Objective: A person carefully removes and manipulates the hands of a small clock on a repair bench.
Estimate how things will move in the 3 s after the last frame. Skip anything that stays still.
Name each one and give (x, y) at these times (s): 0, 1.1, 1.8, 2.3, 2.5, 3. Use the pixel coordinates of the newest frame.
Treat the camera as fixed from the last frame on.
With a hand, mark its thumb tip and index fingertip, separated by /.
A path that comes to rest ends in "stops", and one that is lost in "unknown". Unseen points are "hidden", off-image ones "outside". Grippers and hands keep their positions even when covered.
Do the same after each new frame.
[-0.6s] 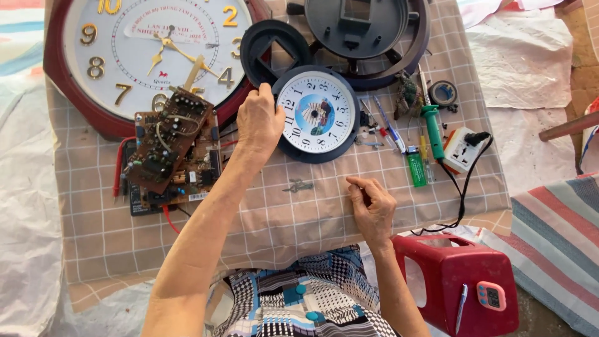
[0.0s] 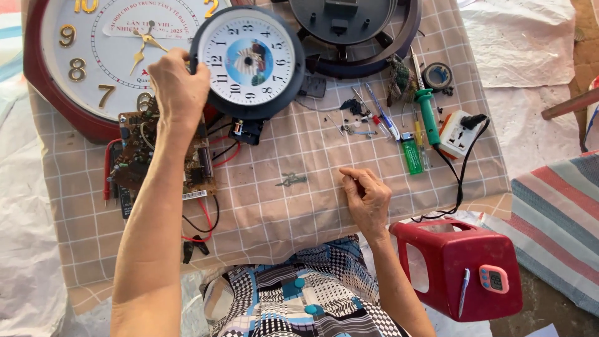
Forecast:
small clock dial with dark rim: (248, 62) (246, 70) (246, 70) (246, 70) (247, 69) (260, 48)
left hand: (198, 66)/(194, 60) (38, 172)/(41, 170) (90, 212)/(96, 207) (94, 213)/(97, 205) (93, 212)/(96, 205) (83, 225)/(85, 217)
right hand: (345, 176)/(342, 171) (343, 177)/(338, 172) (257, 164)/(259, 136) (292, 89)/(301, 90) (280, 82)/(292, 91) (289, 74)/(307, 78)

